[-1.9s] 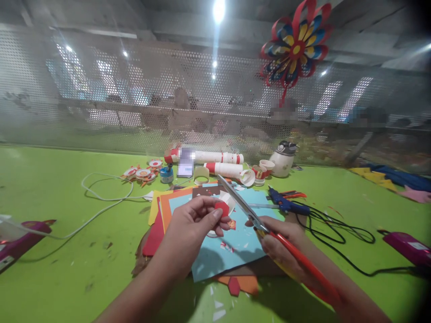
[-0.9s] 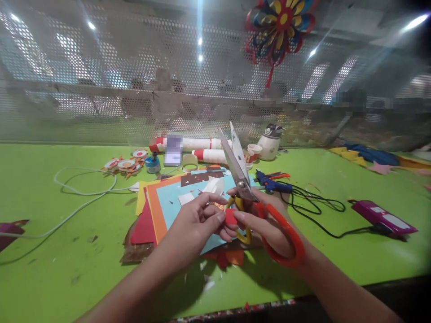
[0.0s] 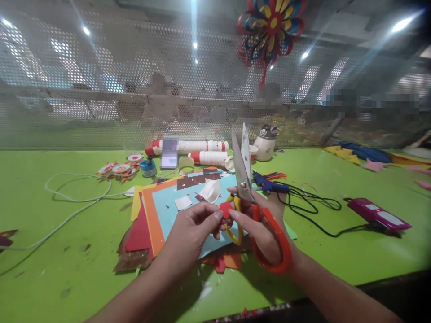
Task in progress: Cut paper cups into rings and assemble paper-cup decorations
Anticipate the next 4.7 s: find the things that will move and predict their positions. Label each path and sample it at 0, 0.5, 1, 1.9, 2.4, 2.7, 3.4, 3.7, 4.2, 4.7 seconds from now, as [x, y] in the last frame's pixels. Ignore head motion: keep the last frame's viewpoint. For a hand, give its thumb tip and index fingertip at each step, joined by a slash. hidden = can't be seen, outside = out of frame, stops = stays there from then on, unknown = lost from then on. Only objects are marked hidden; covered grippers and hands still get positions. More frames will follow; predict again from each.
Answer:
scissors with red and yellow handles: [249, 201] [249, 203] [254, 197] [253, 201] [258, 196] [253, 202] [253, 202] [245, 203] [236, 216] [238, 215]
small red paper cutout: [226, 210] [225, 210] [226, 213] [228, 213] [227, 215] [228, 217] [225, 216] [212, 204] [200, 196] [204, 197]
left hand: [227, 212]/[225, 221] [231, 214]/[227, 218] [229, 216]/[224, 219] [230, 213]/[232, 221] [229, 216]/[228, 221] [227, 214]/[230, 221] [229, 215]/[229, 221] [214, 204]/[213, 208] [203, 195]/[203, 198] [206, 197]/[207, 198]
right hand: [233, 212]/[230, 191] [232, 213]/[230, 192] [241, 201]/[235, 188] [238, 208]/[234, 192] [243, 202]/[237, 189] [237, 211]/[233, 195] [237, 212]/[233, 194] [240, 209]/[228, 200] [237, 228]/[225, 225] [237, 224]/[228, 229]

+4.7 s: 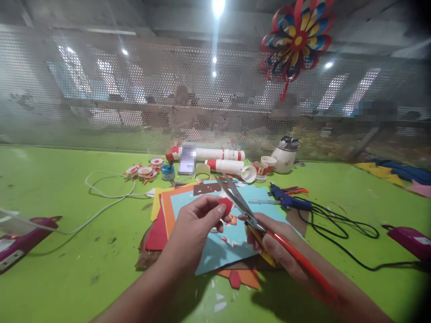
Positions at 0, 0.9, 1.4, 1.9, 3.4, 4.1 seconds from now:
scissors with red and yellow handles: [260, 228] [266, 230] [263, 236] [263, 237] [263, 238] [269, 224]
left hand: [228, 206]/[228, 207] [233, 208]/[231, 214] [234, 211]/[233, 215] [234, 211]/[233, 214] [235, 213]/[233, 216] [232, 206]/[234, 216]
right hand: [260, 238]/[248, 241] [263, 241]/[253, 237] [266, 252]/[246, 242] [266, 252]/[248, 244] [264, 254]/[258, 252] [264, 229]/[252, 225]

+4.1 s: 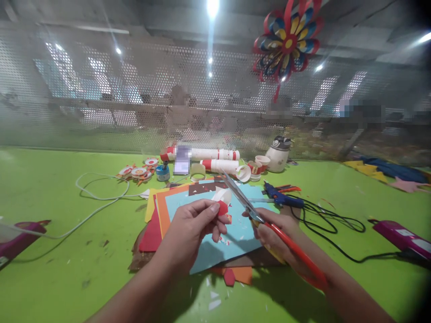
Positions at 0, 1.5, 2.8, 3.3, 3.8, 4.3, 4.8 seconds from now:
scissors with red and yellow handles: [261, 221] [265, 209] [265, 215] [265, 234] [260, 235] [262, 237] [262, 238]
small red paper cutout: [222, 208] [236, 223] [231, 220] [223, 209] stops
left hand: [224, 205]/[227, 214] [239, 220]/[235, 225] [236, 218]/[230, 226] [228, 209]/[224, 214] stops
right hand: [255, 226]/[245, 222] [249, 219]/[242, 202] [251, 223]/[243, 209] [269, 251]/[255, 244] [264, 253]/[257, 253] [269, 257]/[258, 255] [271, 256]/[258, 256]

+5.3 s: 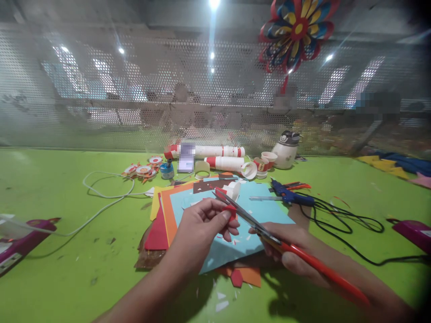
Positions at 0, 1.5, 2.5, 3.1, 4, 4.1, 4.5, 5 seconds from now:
right hand: [283, 263]/[269, 260] [273, 261]/[253, 247] [273, 264]/[267, 257] [273, 263]/[259, 255] [273, 260]/[252, 247] [272, 260]/[253, 249] [275, 262]/[257, 253] [267, 246]/[254, 241]

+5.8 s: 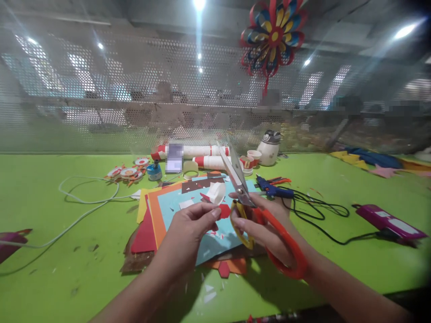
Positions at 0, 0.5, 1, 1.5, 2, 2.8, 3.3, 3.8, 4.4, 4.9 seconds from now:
small red paper cutout: [224, 211] [227, 217] [226, 220] [231, 220] [230, 220] [230, 218] [228, 218] [226, 213] [230, 222] [230, 221]
left hand: [223, 210]/[223, 214] [216, 204]/[224, 217] [228, 216]/[225, 224] [220, 211]/[229, 225] [230, 218]/[228, 225] [225, 214]/[231, 220] [229, 215]/[230, 223] [225, 210]/[230, 215] [220, 206]/[230, 221] [234, 220]/[234, 223]

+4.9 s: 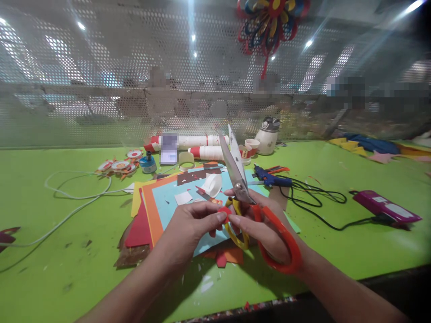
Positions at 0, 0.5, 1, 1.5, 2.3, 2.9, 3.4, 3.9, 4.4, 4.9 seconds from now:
scissors with red and yellow handles: [248, 201] [246, 211] [245, 221] [244, 224] [244, 223] [246, 224] stops
small red paper cutout: [225, 214] [203, 194] [204, 196] [204, 200] [204, 201] [204, 202] [204, 202] [204, 203] stops
left hand: [229, 213]/[230, 216] [205, 193]/[206, 199] [208, 196]/[209, 200] [210, 201]/[209, 204] [210, 202]/[209, 205] [211, 203]/[209, 207] [210, 203]/[210, 206] [209, 205]/[210, 208] [209, 205]/[211, 206] [211, 205]/[209, 209]
right hand: [231, 216]/[225, 195] [250, 225]/[235, 221] [250, 244]/[237, 235] [248, 249]/[230, 230] [249, 249]/[236, 233] [251, 250]/[233, 231] [249, 252]/[231, 227] [249, 255]/[232, 226] [248, 253]/[234, 227] [245, 248]/[233, 225]

